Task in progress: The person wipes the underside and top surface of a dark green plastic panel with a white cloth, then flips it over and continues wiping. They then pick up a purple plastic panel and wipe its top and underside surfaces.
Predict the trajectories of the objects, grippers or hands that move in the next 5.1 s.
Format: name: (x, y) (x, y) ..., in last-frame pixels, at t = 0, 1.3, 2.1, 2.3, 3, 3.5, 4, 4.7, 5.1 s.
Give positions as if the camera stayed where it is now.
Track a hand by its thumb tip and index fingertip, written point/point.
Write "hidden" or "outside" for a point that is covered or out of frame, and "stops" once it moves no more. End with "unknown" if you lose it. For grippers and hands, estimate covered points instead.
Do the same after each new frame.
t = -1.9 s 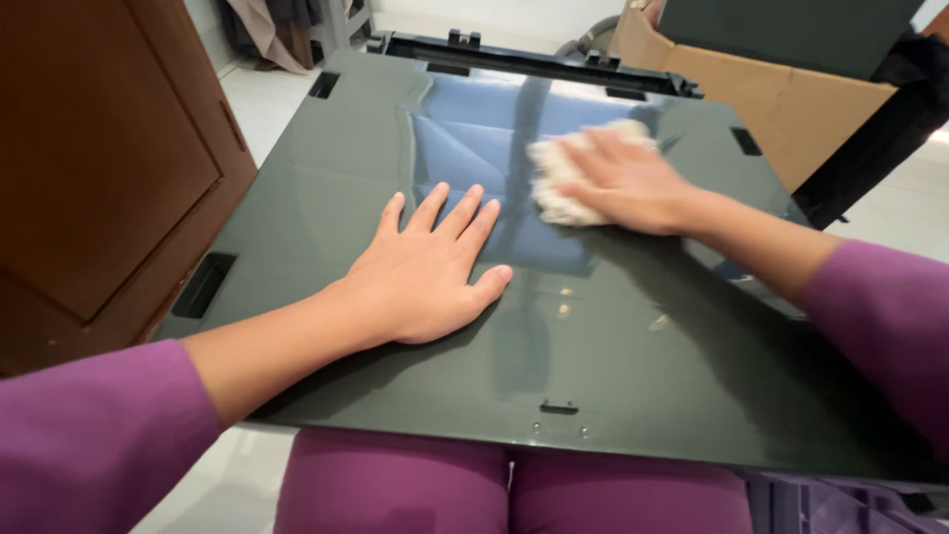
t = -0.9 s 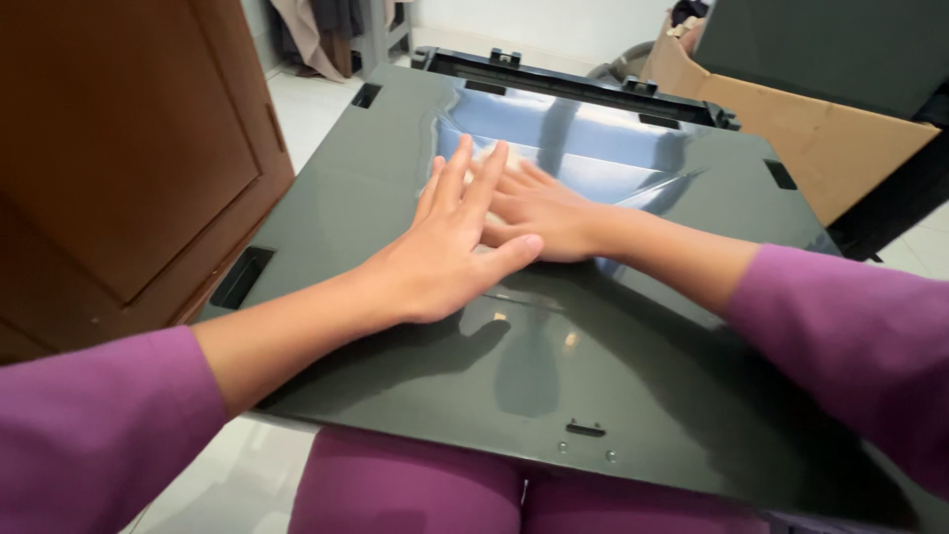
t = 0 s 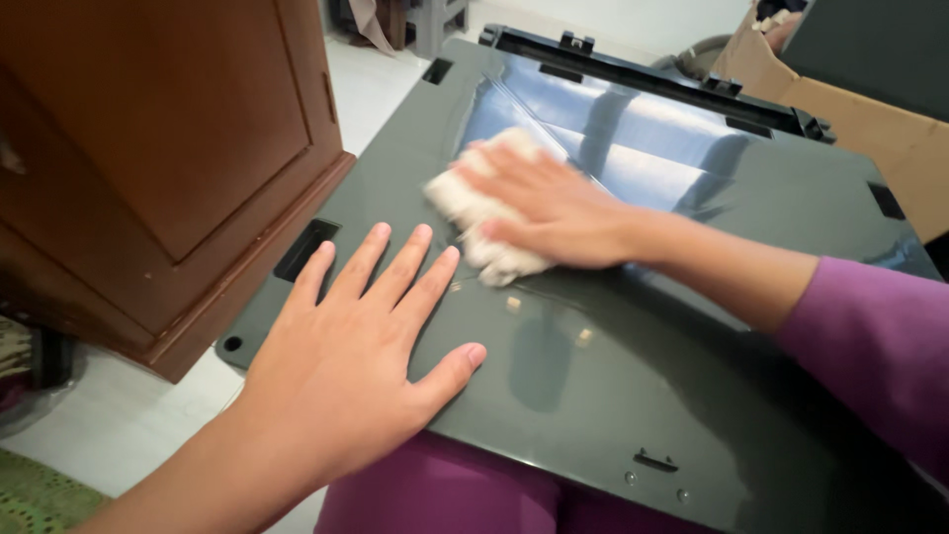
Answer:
white cloth: (489, 208) (381, 200) (436, 239) (395, 274) (673, 316) (631, 360) (777, 416) (911, 428) (684, 284)
dark green plastic panel: (608, 267) (629, 254) (656, 280) (656, 280) (657, 274) (666, 277) (677, 278) (664, 270) (663, 273)
left hand: (469, 358)/(443, 249) (492, 340)/(452, 206) (357, 272)/(322, 169) (329, 231)/(311, 149) (490, 263)/(472, 198) (493, 266)/(472, 201) (499, 292)/(478, 197) (657, 408)/(622, 279) (643, 402)/(618, 283)
right hand: (493, 219)/(470, 160) (408, 232)/(368, 176) (409, 271)/(400, 192) (340, 299)/(346, 201) (632, 315)/(643, 250) (629, 356)/(647, 287) (767, 426)/(781, 360) (888, 403)/(924, 363) (686, 292)/(675, 245)

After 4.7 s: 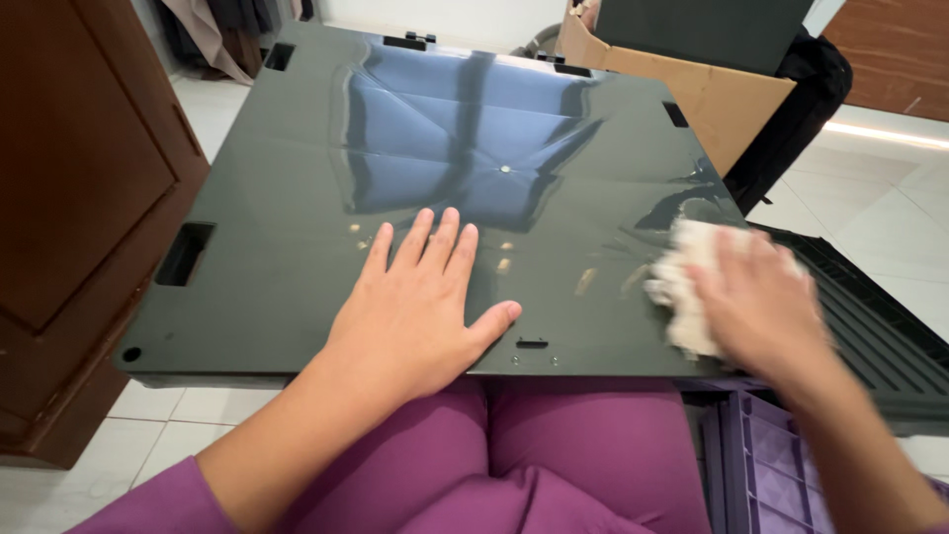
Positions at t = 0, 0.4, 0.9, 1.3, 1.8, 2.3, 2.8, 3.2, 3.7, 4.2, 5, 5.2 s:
white cloth: (709, 285) (539, 225) (729, 265) (740, 290) (733, 257) (788, 352) (694, 255) (601, 282) (692, 271) (761, 312) (573, 308) (585, 330)
left hand: (507, 308)/(465, 220) (499, 308)/(465, 225) (494, 313)/(465, 223) (521, 318)/(469, 233) (534, 323)/(478, 236) (537, 320)/(476, 234) (540, 320)/(475, 234) (539, 322)/(475, 232) (538, 323)/(473, 236) (539, 325)/(474, 235) (530, 309)/(473, 232) (521, 296)/(473, 226)
right hand: (687, 270)/(709, 237) (541, 230)/(525, 195) (743, 242)/(747, 233) (747, 251)/(729, 283) (702, 167)/(690, 204) (739, 226)/(762, 246) (684, 128)/(671, 103) (590, 282)/(587, 219) (692, 260)/(703, 217) (775, 297)/(784, 327) (573, 303)/(572, 246) (592, 325)/(585, 262)

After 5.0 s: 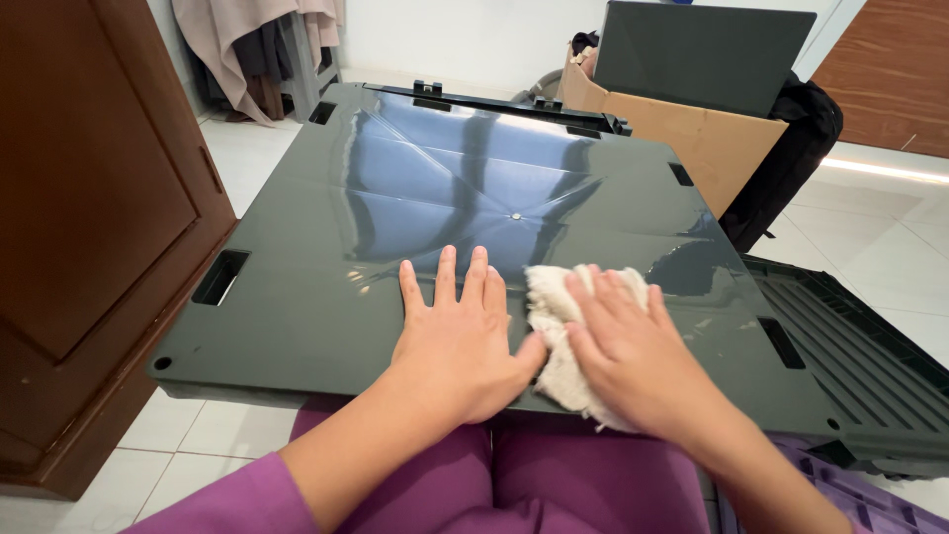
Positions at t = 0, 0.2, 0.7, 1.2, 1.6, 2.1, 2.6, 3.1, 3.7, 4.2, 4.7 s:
white cloth: (578, 338) (591, 360) (639, 327) (630, 337) (649, 263) (667, 230) (694, 220) (611, 154) (462, 134) (346, 123) (312, 169)
dark green plastic panel: (497, 248) (499, 245) (495, 250) (498, 249) (497, 249) (495, 246) (494, 241) (486, 238) (482, 242) (477, 244) (483, 234)
left hand: (537, 339)/(482, 264) (528, 327)/(482, 259) (491, 308)/(479, 263) (493, 312)/(481, 265) (493, 313)/(480, 264) (490, 311)/(480, 262) (495, 310)/(483, 263) (487, 318)/(479, 265) (497, 341)/(486, 277) (492, 310)/(486, 284) (503, 320)/(490, 281)
right hand: (578, 334)/(577, 279) (597, 356)/(590, 293) (630, 318)/(650, 271) (642, 328)/(635, 278) (635, 260)/(647, 229) (656, 226)/(662, 203) (701, 210)/(706, 225) (615, 138)/(621, 144) (457, 109)/(471, 127) (336, 102)/(354, 105) (283, 156)/(286, 166)

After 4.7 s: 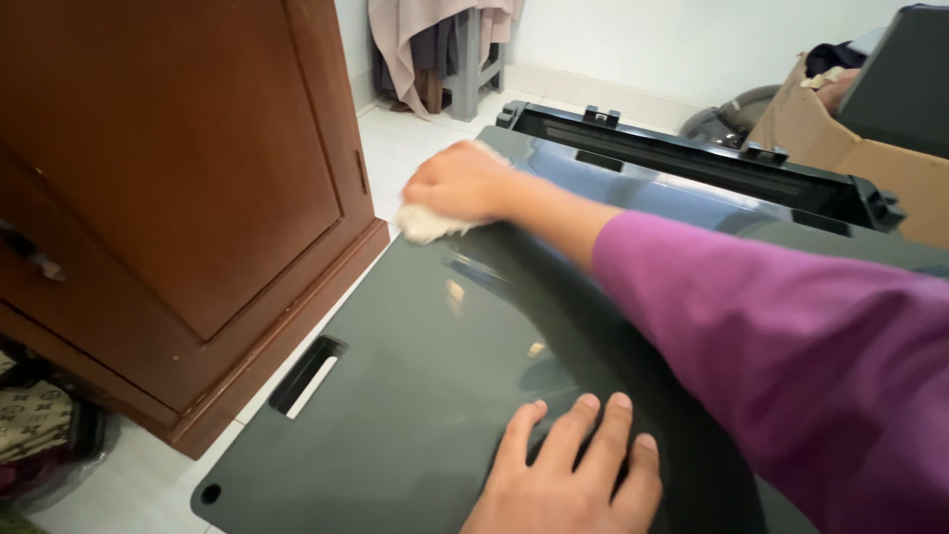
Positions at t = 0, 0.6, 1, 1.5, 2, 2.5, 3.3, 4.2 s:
white cloth: (437, 211) (482, 175) (479, 191) (518, 181) (572, 183) (419, 265) (352, 422) (344, 417)
dark green plastic panel: (638, 363) (641, 375) (636, 377) (631, 376) (632, 380) (644, 390) stops
left hand: (644, 504)/(635, 441) outside/(642, 430) outside/(642, 428) outside/(637, 430) (648, 533)/(638, 427) outside/(641, 429) outside/(642, 482) outside/(630, 496)
right hand: (410, 196)/(411, 202) (461, 170)/(466, 154) (465, 171)/(482, 162) (530, 169)/(542, 175) (572, 170)/(583, 164) (406, 272)/(416, 207) (303, 428)/(328, 387) (307, 424)/(326, 392)

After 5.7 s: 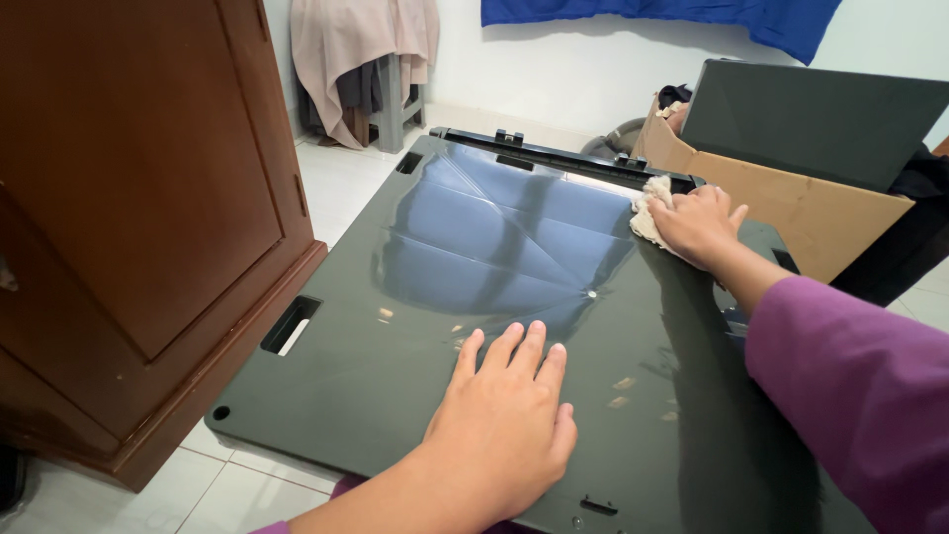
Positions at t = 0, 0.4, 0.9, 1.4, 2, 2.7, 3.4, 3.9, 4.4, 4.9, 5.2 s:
white cloth: (657, 218) (659, 212) (661, 213) (661, 214) (738, 226) (732, 227) (753, 311) (738, 438) (589, 516) (647, 414) (590, 457)
dark green plastic panel: hidden (549, 319) (550, 321) (552, 321) (551, 318) (550, 318) (552, 319) (560, 327) (571, 335) stops
right hand: (650, 202)/(666, 209) (652, 193)/(657, 203) (652, 196)/(658, 202) (654, 198)/(662, 202) (742, 219)/(757, 223) (727, 217)/(751, 225) (733, 313)/(755, 291) (722, 435)/(738, 375) (577, 508)/(595, 421) (637, 405)/(676, 349) (583, 441)/(590, 365)

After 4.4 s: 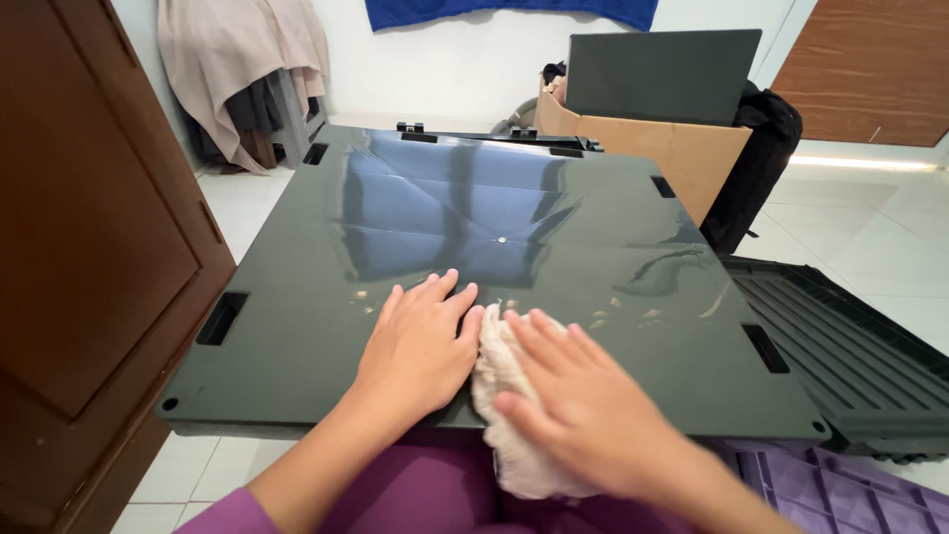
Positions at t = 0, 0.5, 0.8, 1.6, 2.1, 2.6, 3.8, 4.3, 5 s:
white cloth: (522, 403) (565, 325) (522, 367) (340, 392) (604, 335) (555, 400) (734, 242) (691, 218) (700, 228)
dark green plastic panel: (486, 270) (484, 270) (482, 271) (484, 278) (484, 275) (486, 271) (475, 191) stops
left hand: (474, 313)/(466, 287) (477, 310)/(467, 288) (477, 307)/(467, 291) (450, 275)/(436, 238) (406, 311)/(378, 267) (410, 318)/(379, 266) (245, 215)/(241, 234) (283, 191)/(278, 212) (288, 208)/(280, 227)
right hand: (510, 398)/(516, 331) (553, 317)/(578, 269) (512, 353)/(510, 295) (350, 404)/(322, 332) (613, 325)/(618, 291) (564, 384)/(552, 322) (715, 214)/(708, 231) (671, 200)/(668, 211) (676, 209)/(672, 221)

